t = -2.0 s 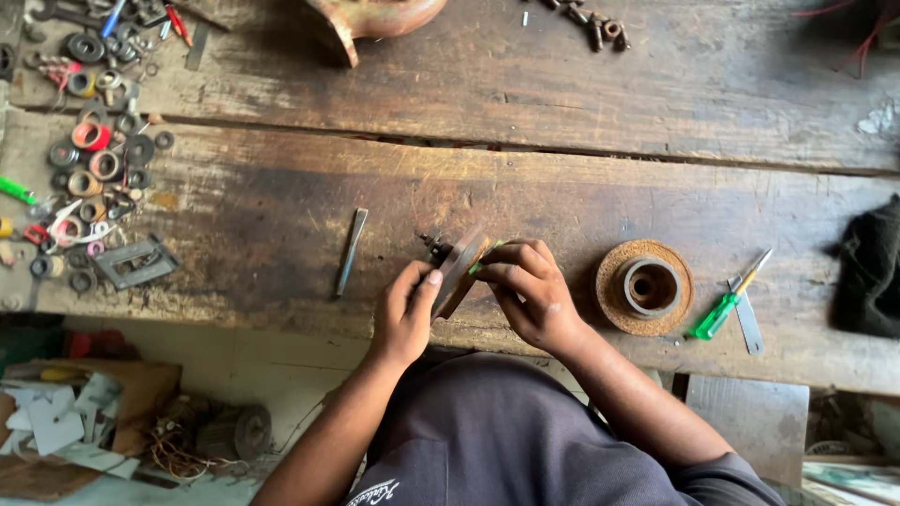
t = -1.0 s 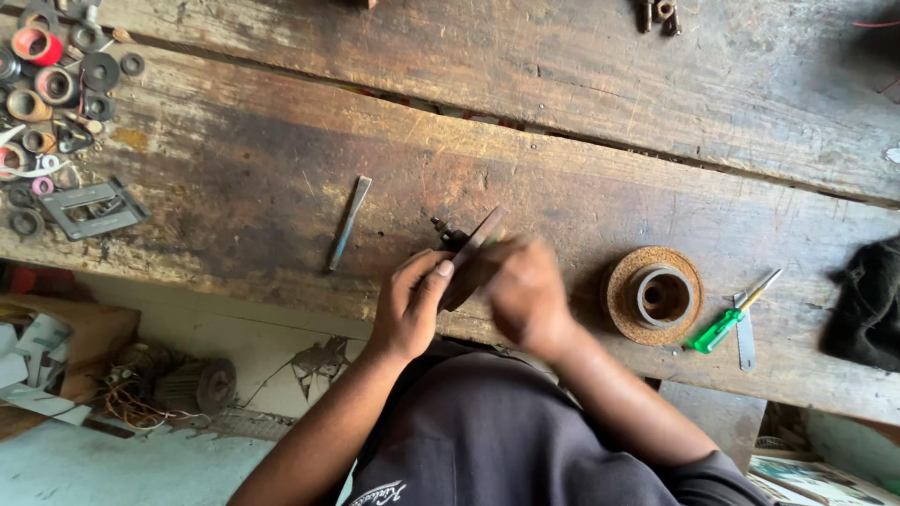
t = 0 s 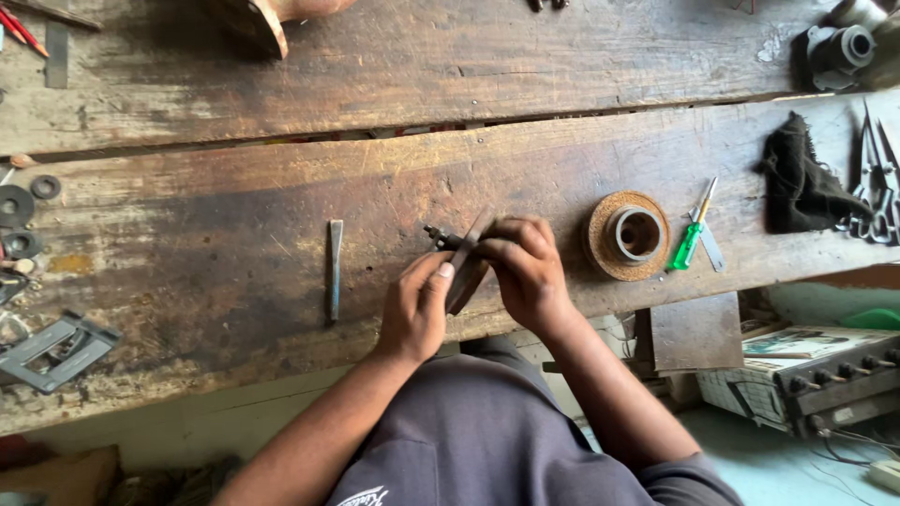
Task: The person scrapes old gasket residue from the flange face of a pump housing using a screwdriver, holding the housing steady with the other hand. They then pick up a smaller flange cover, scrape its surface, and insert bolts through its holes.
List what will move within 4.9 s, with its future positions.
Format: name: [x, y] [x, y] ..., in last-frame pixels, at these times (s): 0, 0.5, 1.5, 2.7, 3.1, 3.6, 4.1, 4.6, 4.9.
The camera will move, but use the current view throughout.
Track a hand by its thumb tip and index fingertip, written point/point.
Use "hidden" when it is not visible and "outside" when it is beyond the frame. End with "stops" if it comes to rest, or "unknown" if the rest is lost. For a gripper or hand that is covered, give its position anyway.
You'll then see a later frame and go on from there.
rusty flange cover with valve fitting: [468, 263] [464, 274] [478, 261] [480, 260] [481, 250] [479, 251] [476, 260] [490, 261] [485, 265]
small green-backed sandpaper piece: hidden hidden [541, 226] hidden hidden hidden hidden [499, 264] [502, 258]
left hand: [443, 264]/[458, 255] [441, 266]/[452, 256] [459, 270]/[466, 260] [451, 269]/[466, 262] [445, 271]/[466, 257] [446, 269]/[469, 259] [451, 268]/[470, 259] [475, 282]/[475, 271] [467, 283]/[468, 274]
right hand: [487, 267]/[479, 255] [489, 258]/[477, 244] [541, 229]/[535, 221] [487, 305]/[470, 293] [483, 309]/[463, 303] [497, 290]/[480, 286] [491, 275]/[481, 271] [514, 278]/[510, 268] [510, 283]/[497, 276]

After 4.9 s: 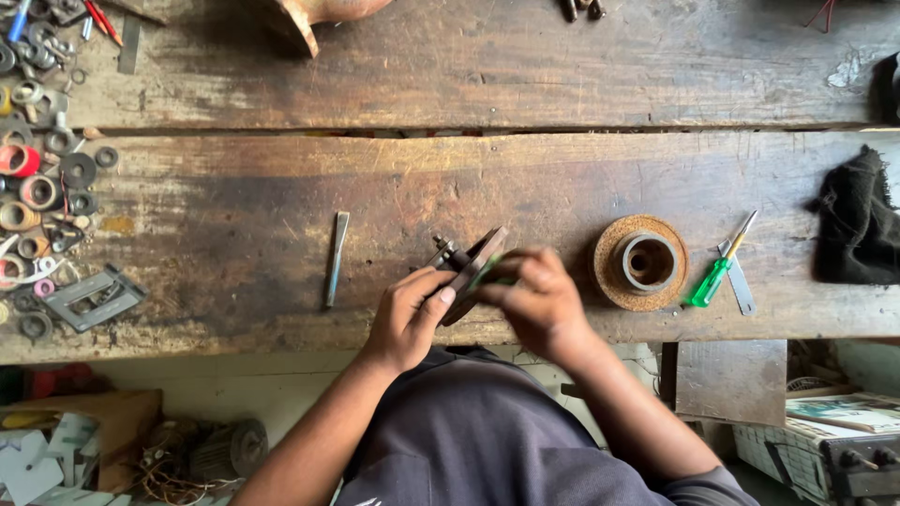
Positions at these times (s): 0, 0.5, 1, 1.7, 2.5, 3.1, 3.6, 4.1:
rusty flange cover with valve fitting: [472, 274] [467, 273] [462, 271] [462, 272] [453, 275] [454, 274] [461, 274] [458, 266]
small green-backed sandpaper piece: [487, 270] [491, 254] [490, 250] hidden hidden [496, 241] hidden hidden
left hand: [449, 290]/[457, 281] [442, 290]/[451, 281] [436, 285]/[446, 280] [434, 286]/[444, 279] [429, 285]/[439, 280] [426, 285]/[436, 276] [434, 284]/[444, 276] [434, 281]/[443, 274]
right hand: [494, 296]/[476, 287] [490, 280]/[476, 266] [488, 273]/[478, 260] [487, 275]/[473, 261] [478, 283]/[468, 270] [483, 268]/[471, 254] [491, 272]/[483, 263] [483, 285]/[465, 275]

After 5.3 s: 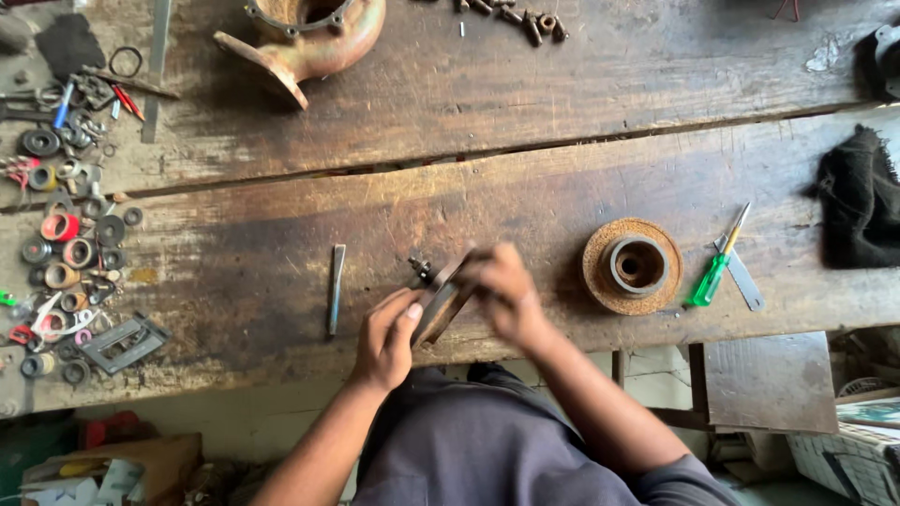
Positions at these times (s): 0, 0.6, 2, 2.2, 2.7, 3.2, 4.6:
rusty flange cover with valve fitting: [443, 299] [432, 304] [460, 279] [471, 270] [462, 262] stops
small green-backed sandpaper piece: hidden hidden [531, 283] [480, 293] [448, 277] [475, 251] [472, 260]
left hand: [414, 306]/[425, 296] [405, 313]/[419, 303] [439, 276]/[437, 291] [448, 257]/[449, 270] [441, 245]/[449, 264] [439, 248]/[442, 269] [440, 253]/[445, 262]
right hand: [466, 280]/[460, 266] [460, 285]/[448, 274] [535, 289]/[530, 280] [487, 308]/[466, 298] [453, 297]/[429, 282] [463, 284]/[448, 277] [472, 280]/[454, 269]

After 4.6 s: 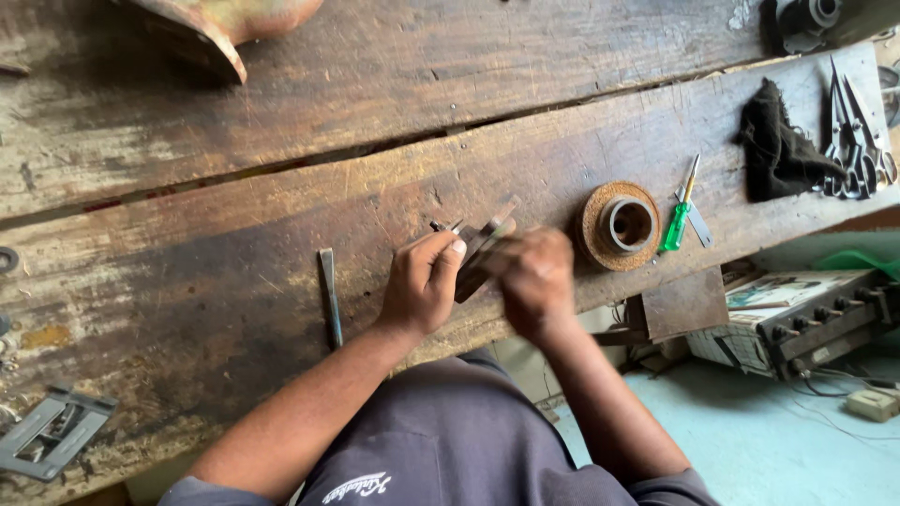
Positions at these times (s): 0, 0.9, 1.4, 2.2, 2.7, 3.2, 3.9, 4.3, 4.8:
small green-backed sandpaper piece: [494, 246] [490, 239] [484, 239] [507, 220] [510, 218] [508, 235] [515, 239] [518, 237] [508, 258]
left hand: [458, 244]/[457, 251] [449, 234]/[458, 246] [448, 239]/[448, 257] [448, 248]/[449, 262] [454, 250]/[452, 260] [460, 247]/[456, 260] [464, 255]/[460, 264] [458, 258]/[455, 270] [452, 267]/[449, 277]
right hand: [495, 266]/[478, 259] [495, 256]/[490, 247] [489, 260]/[478, 252] [498, 248]/[493, 240] [503, 243]/[493, 234] [519, 244]/[504, 235] [518, 246]/[512, 236] [512, 253]/[510, 240] [508, 267]/[500, 254]

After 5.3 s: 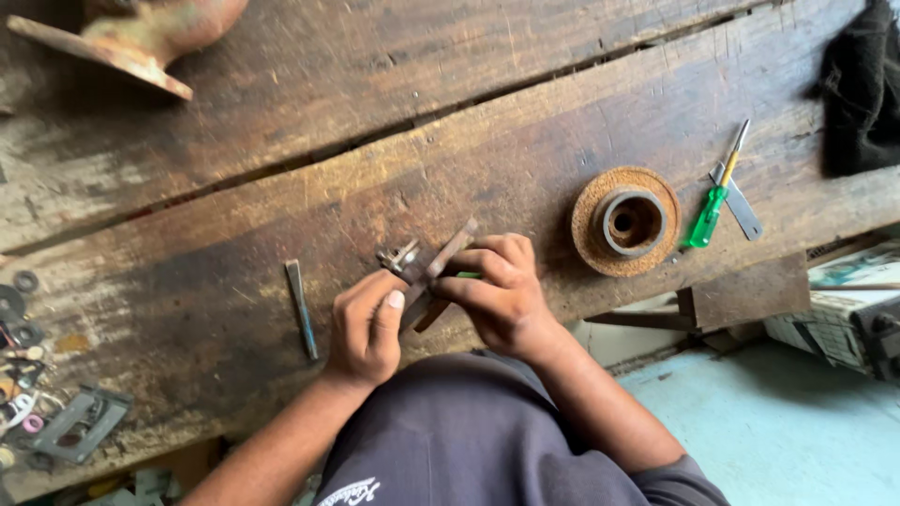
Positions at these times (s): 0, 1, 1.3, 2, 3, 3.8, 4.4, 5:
rusty flange cover with valve fitting: [430, 278] [430, 275] [438, 272] [426, 272] [446, 278] [449, 267] [452, 263] [451, 271]
small green-backed sandpaper piece: [463, 275] [466, 262] [486, 237] [505, 263] [469, 290] hidden hidden hidden
left hand: [396, 293]/[402, 295] [394, 278]/[398, 273] [398, 272]/[406, 262] [408, 246]/[418, 248] [424, 278]/[430, 273] [428, 267]/[432, 267] [435, 259]/[438, 265] [432, 252]/[436, 253]
right hand: [465, 280]/[449, 271] [465, 268]/[454, 257] [476, 245]/[468, 233] [496, 270]/[498, 258] [477, 310]/[458, 306] [449, 305]/[444, 311] [459, 298]/[450, 297] [456, 280]/[448, 283]

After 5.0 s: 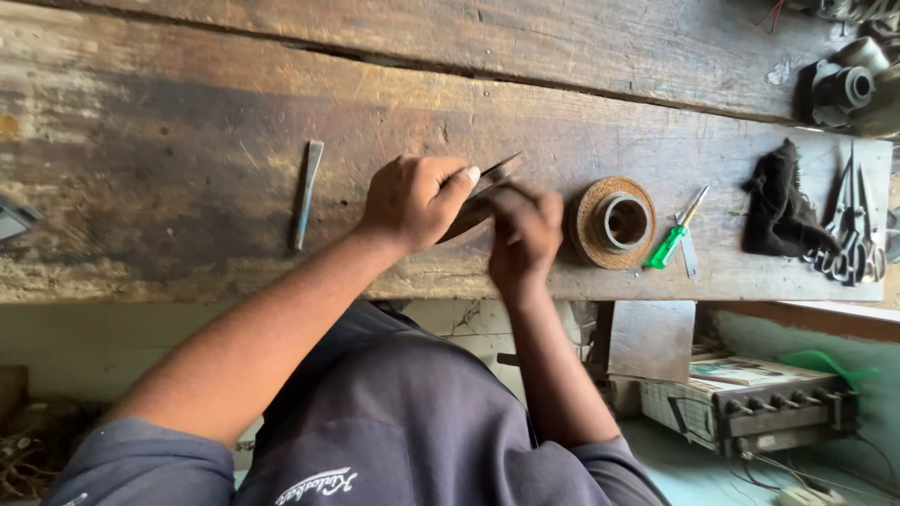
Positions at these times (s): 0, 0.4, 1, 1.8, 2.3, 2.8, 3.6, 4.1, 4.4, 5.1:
rusty flange cover with valve fitting: [478, 200] [481, 192] [476, 203] [473, 202] [475, 202] [469, 202] [461, 193] [461, 202] [462, 225] [440, 193]
small green-backed sandpaper piece: hidden hidden [507, 187] [496, 193] [509, 189] [494, 200] [483, 206] [516, 188] [520, 205] [536, 197]
left hand: [474, 171]/[466, 182] [472, 174]/[456, 189] [475, 171]/[464, 186] [467, 169]/[459, 183] [463, 175]/[454, 189] [458, 177]/[450, 187] [449, 176]/[438, 186] [458, 176]/[448, 173] [472, 211]/[468, 203] [430, 162]/[421, 182]
right hand: [483, 206]/[480, 201] [463, 225]/[460, 217] [503, 201]/[500, 192] [489, 202]/[483, 195] [501, 198]/[500, 182] [498, 207]/[491, 191] [483, 205]/[480, 192] [510, 181]/[507, 169] [511, 195]/[512, 183] [527, 201]/[527, 182]

